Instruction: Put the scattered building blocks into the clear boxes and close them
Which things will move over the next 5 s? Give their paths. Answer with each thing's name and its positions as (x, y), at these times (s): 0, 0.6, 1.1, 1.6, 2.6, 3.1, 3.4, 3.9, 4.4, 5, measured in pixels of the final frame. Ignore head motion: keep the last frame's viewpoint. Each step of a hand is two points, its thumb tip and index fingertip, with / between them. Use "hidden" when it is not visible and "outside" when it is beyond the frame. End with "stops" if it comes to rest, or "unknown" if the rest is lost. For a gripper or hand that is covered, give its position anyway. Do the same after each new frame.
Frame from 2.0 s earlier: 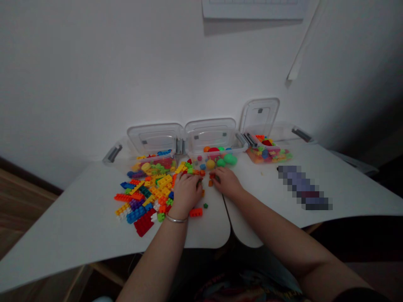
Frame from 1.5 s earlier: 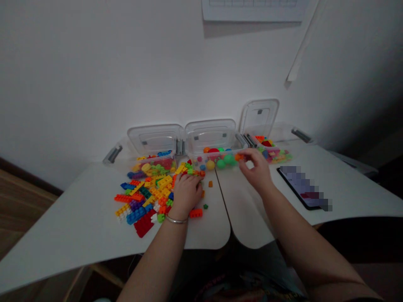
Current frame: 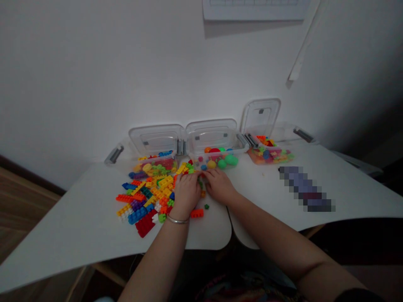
small red-orange block: hidden hidden (209, 177) (281, 133) hidden hidden hidden hidden hidden hidden
small yellow block: hidden hidden hidden (203, 194) (203, 194) (209, 190) (209, 190) (212, 187) (212, 184) (221, 175)
left hand: (196, 182)/(201, 174) (199, 183)/(203, 180) (199, 182)/(201, 178) (198, 183)/(201, 177) (190, 181)/(185, 169) (190, 183)/(191, 174) (190, 187)/(193, 169) (192, 190)/(187, 177) (201, 188)/(199, 175) (201, 190)/(198, 177)
right hand: (208, 182)/(202, 172) (204, 182)/(201, 178) (209, 180)/(206, 176) (276, 138)/(280, 130) (208, 194)/(200, 187) (208, 192)/(205, 188) (209, 195)/(206, 188) (210, 191)/(208, 186) (211, 189)/(208, 183) (219, 177)/(217, 169)

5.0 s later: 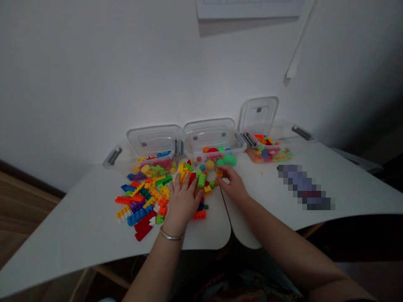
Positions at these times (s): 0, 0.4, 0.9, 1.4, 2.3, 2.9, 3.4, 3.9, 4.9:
small yellow block: (219, 174) (259, 143) hidden hidden hidden hidden hidden hidden hidden
small lime green block: (212, 185) (212, 185) (212, 185) (212, 185) (213, 185) (218, 180) (262, 136) hidden hidden
right hand: (217, 177)/(215, 169) (255, 146)/(258, 140) (270, 134)/(271, 132) (218, 180)/(213, 176) (215, 189)/(210, 182) (218, 184)/(216, 179) (259, 139)/(262, 132) (271, 135)/(272, 130) (209, 197)/(208, 192)

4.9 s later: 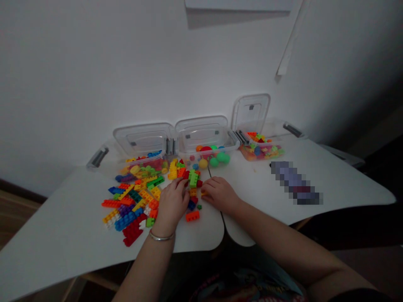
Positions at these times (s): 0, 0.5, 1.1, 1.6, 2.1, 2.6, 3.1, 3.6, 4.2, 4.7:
yellow square block: (203, 193) (202, 194) (207, 193) (255, 137) (271, 134) hidden hidden hidden hidden hidden
small dark red block: (200, 184) (200, 184) (200, 184) (200, 184) (200, 184) (200, 184) (204, 187) (209, 182) (270, 132) hidden
right hand: (203, 197)/(202, 192) (202, 198)/(200, 193) (205, 198)/(202, 190) (249, 141)/(254, 133) (268, 136)/(264, 132) (219, 173)/(215, 170) (204, 190)/(202, 187) (210, 186)/(204, 180) (267, 136)/(267, 130) (268, 140)/(269, 133)

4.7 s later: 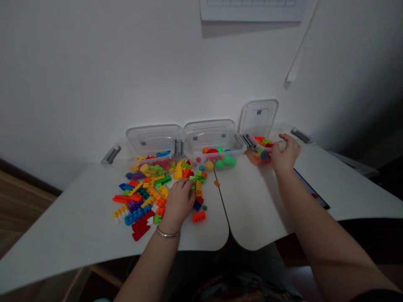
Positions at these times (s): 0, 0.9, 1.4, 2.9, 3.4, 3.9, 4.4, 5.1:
lime green block: hidden (202, 181) (202, 181) (202, 181) (204, 181) (205, 181) (207, 181) (261, 139)
right hand: (276, 145)/(277, 137) (206, 188)/(205, 178) (207, 187)/(203, 183) (242, 159)/(241, 151) (206, 188)/(199, 174) (204, 188)/(202, 177) (211, 186)/(203, 182) (261, 144)/(262, 138)

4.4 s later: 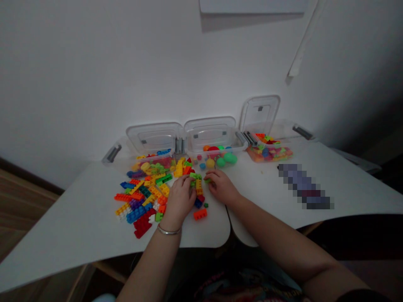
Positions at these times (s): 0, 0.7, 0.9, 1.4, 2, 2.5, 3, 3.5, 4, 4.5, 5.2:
lime green block: (208, 179) (262, 135) (278, 129) (276, 130) hidden hidden hidden hidden hidden hidden hidden
yellow studded block: (199, 185) (199, 185) (199, 185) (199, 185) (199, 185) (201, 186) (203, 184) (209, 174) (283, 121) hidden hidden
right hand: (212, 184)/(204, 180) (262, 141)/(263, 135) (277, 133)/(278, 128) (276, 133)/(278, 129) (207, 184)/(197, 182) (205, 187)/(201, 182) (206, 185)/(205, 183) (211, 178)/(209, 173) (281, 126)/(284, 122) (276, 138)/(279, 130) (204, 184)/(196, 174)

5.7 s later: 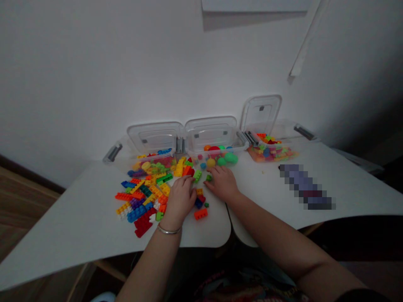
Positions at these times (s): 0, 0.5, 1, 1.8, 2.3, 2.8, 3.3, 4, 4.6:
small lime green block: (208, 178) (222, 164) (287, 125) hidden hidden hidden hidden hidden hidden
lime green rectangular block: (198, 175) (198, 175) (198, 175) (198, 175) (199, 178) (202, 180) (205, 182) (283, 125) hidden
left hand: (193, 189)/(196, 180) (193, 189)/(195, 180) (192, 188)/(194, 179) (189, 186)/(189, 176) (193, 187)/(196, 178) stops
right hand: (206, 182)/(207, 173) (220, 168)/(220, 162) (282, 127)/(286, 122) (236, 158)/(233, 152) (208, 183)/(198, 175) (202, 185)/(199, 175) (205, 189)/(205, 179) (276, 132)/(287, 125) (274, 138)/(278, 131)

